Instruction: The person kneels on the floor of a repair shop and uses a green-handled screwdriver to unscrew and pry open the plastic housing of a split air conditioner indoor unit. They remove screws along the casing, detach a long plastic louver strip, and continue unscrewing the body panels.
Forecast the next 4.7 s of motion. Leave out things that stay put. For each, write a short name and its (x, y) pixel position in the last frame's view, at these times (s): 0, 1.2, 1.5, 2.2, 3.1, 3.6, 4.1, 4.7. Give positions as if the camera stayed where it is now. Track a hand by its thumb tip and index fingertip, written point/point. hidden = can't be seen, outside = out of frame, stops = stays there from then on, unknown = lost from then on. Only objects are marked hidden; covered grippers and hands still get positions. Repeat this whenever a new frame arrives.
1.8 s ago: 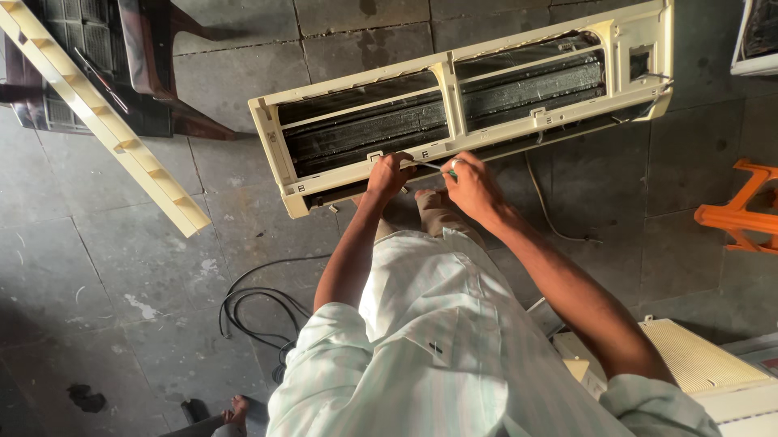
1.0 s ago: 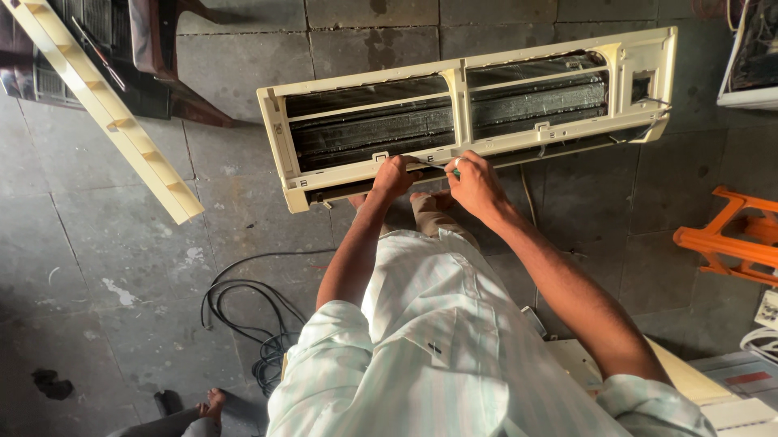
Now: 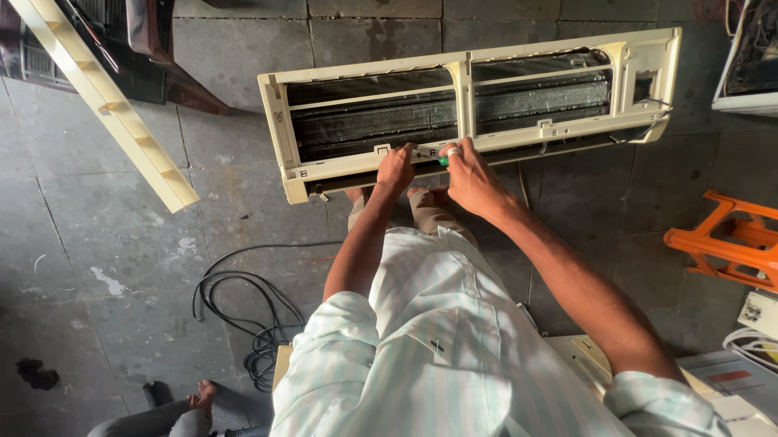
left hand: (412, 151)/(422, 132) (410, 150)/(420, 133) (411, 147)/(423, 131) (408, 154)/(414, 135) (405, 151)/(410, 132) (404, 154)/(404, 120) (406, 146)/(411, 129) (404, 149)/(408, 138)
right hand: (449, 165)/(447, 150) (450, 164)/(454, 155) (441, 165)/(451, 151) (443, 167)/(452, 168) (452, 164)/(453, 159) (453, 160)/(455, 154) (448, 156)/(448, 149) (448, 169)/(446, 155)

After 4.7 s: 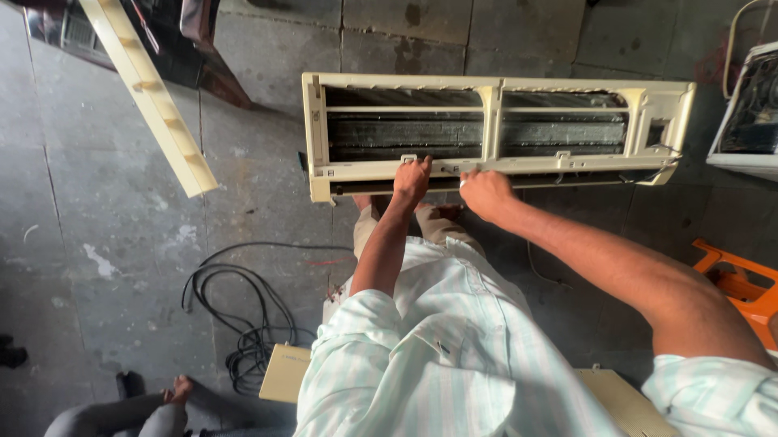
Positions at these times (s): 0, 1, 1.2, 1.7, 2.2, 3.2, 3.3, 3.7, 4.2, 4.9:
green-handled screwdriver: (458, 177) (460, 177) (460, 176) (458, 175) (469, 192) (499, 266) (497, 271) (529, 293) (580, 331) (552, 337)
left hand: (427, 163)/(432, 153) (427, 166)/(431, 154) (426, 167)/(432, 153) (426, 166)/(432, 155) (442, 172)/(447, 145) (460, 194)/(462, 197) (467, 201)/(473, 203) (491, 218)/(493, 222) (522, 261)/(524, 268) (506, 293)/(511, 296)
right hand: (469, 187)/(467, 173) (469, 192)/(477, 189) (462, 184)/(468, 181) (460, 176)/(471, 185) (468, 195)/(468, 196) (497, 276)/(504, 258) (495, 281)/(498, 263) (527, 306)/(529, 287) (580, 343)/(576, 322) (561, 350)/(548, 335)

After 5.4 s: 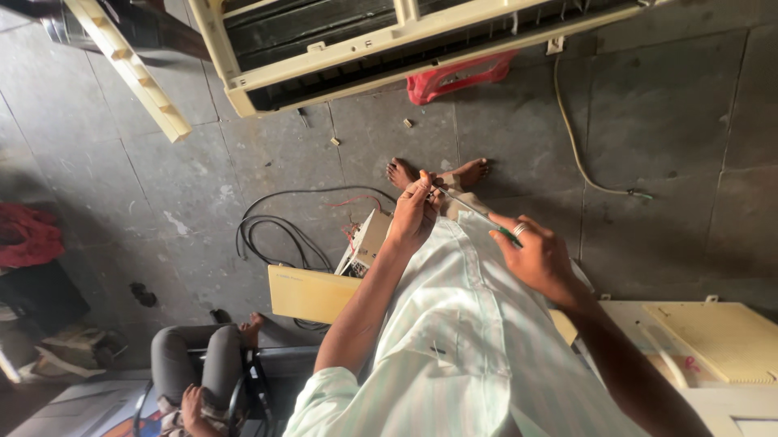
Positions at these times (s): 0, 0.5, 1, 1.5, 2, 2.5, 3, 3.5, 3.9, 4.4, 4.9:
green-handled screwdriver: (489, 222) (431, 224) (399, 224) (363, 187) (373, 194) (386, 204) (403, 217) (438, 174) (491, 192) (503, 188) (508, 188)
small cream plastic screw cap: (334, 141) (334, 141) (334, 141) hidden hidden hidden hidden (425, 107) (454, 137) (466, 137) (470, 138)
small cream plastic screw cap: (407, 123) (407, 123) (407, 123) (409, 126) (411, 130) (413, 134) (500, 140) (657, 25) outside (655, 6) (646, 6)
left hand: (423, 176)/(433, 177) (394, 159)/(412, 173) (374, 160)/(382, 160) (337, 144)/(343, 152) (340, 131)/(342, 140) (369, 106)/(371, 110) (418, 134)/(426, 155) (413, 77)/(421, 115) (437, 113)/(457, 137) (447, 116)/(467, 142) (453, 117)/(472, 142)
right hand: (494, 235)/(495, 215) (439, 236)/(435, 231) (415, 193)/(419, 191) (413, 137)/(419, 134) (400, 114)/(403, 111) (406, 131)/(405, 126) (496, 144)/(502, 132) (645, 15)/(657, 7) (625, 13)/outside (639, 6)/outside (639, 9)/(635, 0)

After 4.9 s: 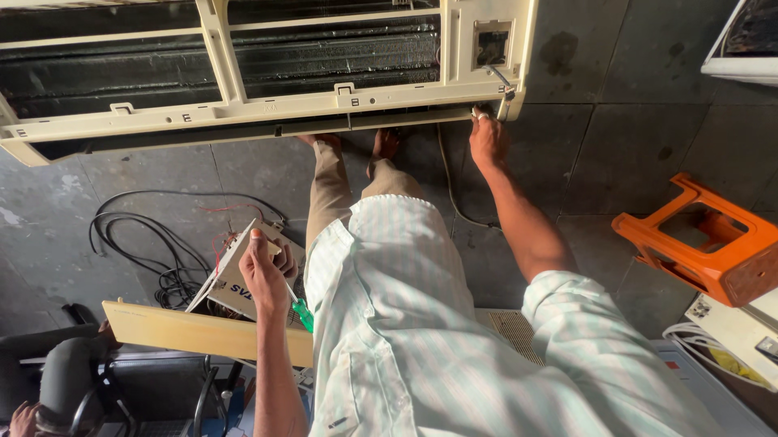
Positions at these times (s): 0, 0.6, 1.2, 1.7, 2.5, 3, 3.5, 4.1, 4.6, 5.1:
green-handled screwdriver: (299, 307) (302, 309) (307, 313) (313, 320) (317, 312) (318, 317) (316, 324) (316, 310) (319, 309) (325, 285)
small cream plastic screw cap: (274, 249) (279, 249) (289, 255) (302, 258) (312, 252) (315, 256) (307, 258) (313, 242) (330, 240) (299, 211)
left hand: (251, 232)/(277, 250) (257, 233)/(282, 253) (267, 237)/(289, 256) (278, 244)/(299, 265) (287, 232)/(302, 259) (290, 235)/(305, 261) (280, 244)/(297, 268) (287, 226)/(305, 252) (304, 220)/(317, 244) (281, 168)/(300, 213)
right hand: (472, 111)/(472, 101) (475, 119)/(474, 111) (470, 116)/(471, 116) (466, 108)/(470, 117) (465, 127)/(467, 118) (464, 118)/(469, 105) (462, 111)/(465, 99) (477, 94)/(465, 105) (471, 96)/(470, 98) (411, 137)/(402, 138)

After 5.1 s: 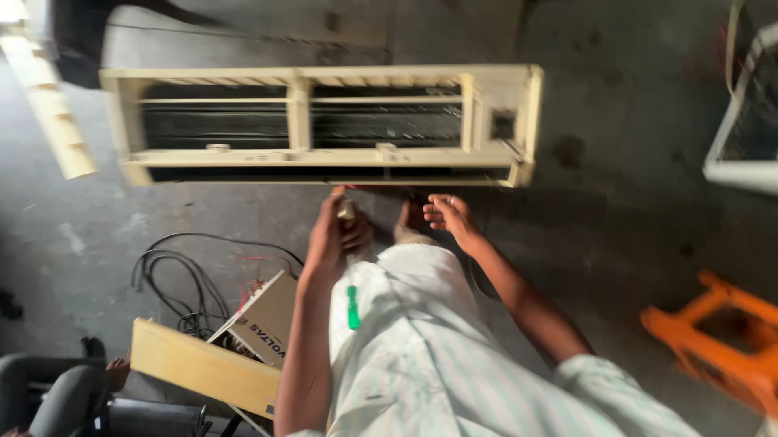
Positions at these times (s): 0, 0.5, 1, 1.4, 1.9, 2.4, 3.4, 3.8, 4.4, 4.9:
green-handled screwdriver: (351, 295) (293, 322) (199, 367) (175, 335) (117, 299) (62, 277) (146, 275) (150, 272) (143, 277) (137, 278)
small cream plastic screw cap: (346, 210) (290, 233) (202, 274) (197, 232) (117, 231) (142, 221) (199, 219) (189, 201) (194, 191) hidden
left hand: (333, 192)/(340, 230) (274, 214)/(299, 245) (170, 266)/(201, 292) (159, 240)/(183, 268) (69, 213)/(77, 229) (61, 204)/(60, 219) (172, 224)/(168, 237) (172, 222)/(168, 233) (167, 224)/(164, 237) (162, 226)/(157, 240)
right hand: (435, 193)/(427, 194) (302, 243)/(300, 221) (216, 277)/(214, 260) (200, 247)/(199, 224) (126, 245)/(122, 219) (140, 236)/(147, 219) (192, 227)/(203, 219) (187, 208)/(193, 199) (193, 198)/(199, 196) (186, 195)/(191, 187)

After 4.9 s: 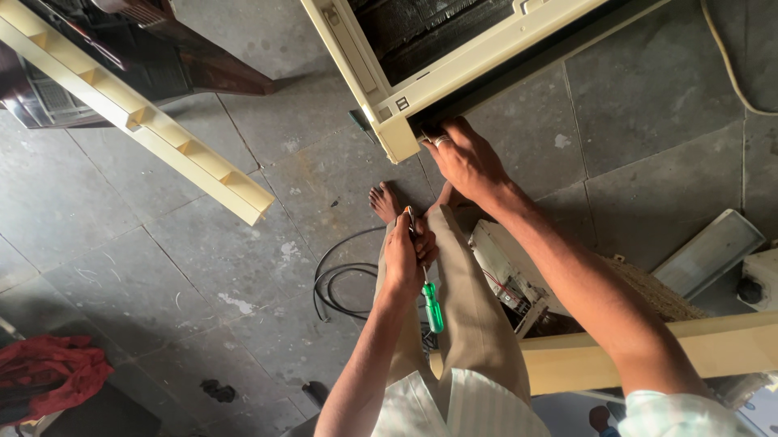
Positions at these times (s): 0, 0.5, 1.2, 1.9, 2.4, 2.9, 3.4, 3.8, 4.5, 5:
left hand: (405, 212)/(417, 232) (404, 214)/(413, 234) (397, 211)/(407, 231) (399, 210)/(411, 232) (398, 211)/(409, 231) (399, 210)/(411, 230) (398, 207)/(408, 227) stops
right hand: (427, 146)/(428, 129) (426, 147)/(426, 131) (427, 138)/(425, 129) (434, 131)/(418, 111) (430, 131)/(419, 115) (432, 134)/(435, 128) (457, 131)/(467, 141) (461, 143)/(467, 150) (448, 134)/(460, 138) (449, 145)/(450, 146)

